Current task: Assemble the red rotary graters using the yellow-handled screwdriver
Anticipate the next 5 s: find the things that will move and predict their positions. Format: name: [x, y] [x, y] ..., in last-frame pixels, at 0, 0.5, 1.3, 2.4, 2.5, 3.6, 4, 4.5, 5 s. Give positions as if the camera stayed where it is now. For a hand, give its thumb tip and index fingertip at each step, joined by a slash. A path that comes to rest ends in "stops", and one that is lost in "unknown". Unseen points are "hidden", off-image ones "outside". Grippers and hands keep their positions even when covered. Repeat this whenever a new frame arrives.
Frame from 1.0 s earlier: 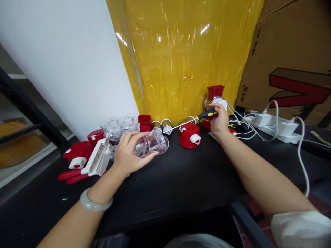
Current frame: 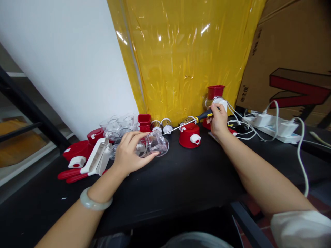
yellow and black screwdriver: [197, 118] [194, 120] [190, 122] [191, 124] [192, 124] [194, 122] stops

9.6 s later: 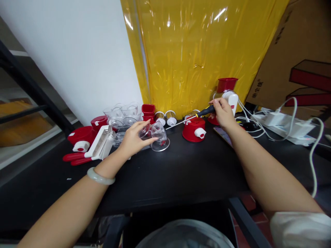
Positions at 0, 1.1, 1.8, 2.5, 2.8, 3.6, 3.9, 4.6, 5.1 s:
right hand: [212, 100]/[210, 104] [210, 105]/[209, 109] [211, 103]/[207, 110] [213, 103]/[209, 110] [210, 106]/[209, 109] [209, 103]/[209, 110] [212, 105]/[208, 109] [213, 107]/[207, 111] [208, 108]/[209, 113]

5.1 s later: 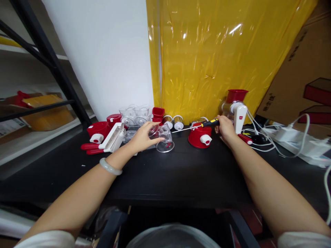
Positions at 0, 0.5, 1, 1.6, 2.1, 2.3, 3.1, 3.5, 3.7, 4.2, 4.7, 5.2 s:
right hand: [216, 116]/[216, 120] [218, 119]/[215, 119] [215, 115]/[216, 122] [217, 118]/[214, 119] [219, 116]/[217, 117] [219, 116]/[217, 117] [218, 113]/[217, 117] [220, 110]/[217, 117] [221, 115]/[217, 116] [218, 115]/[217, 116] [222, 113]/[217, 115] [220, 113]/[217, 115]

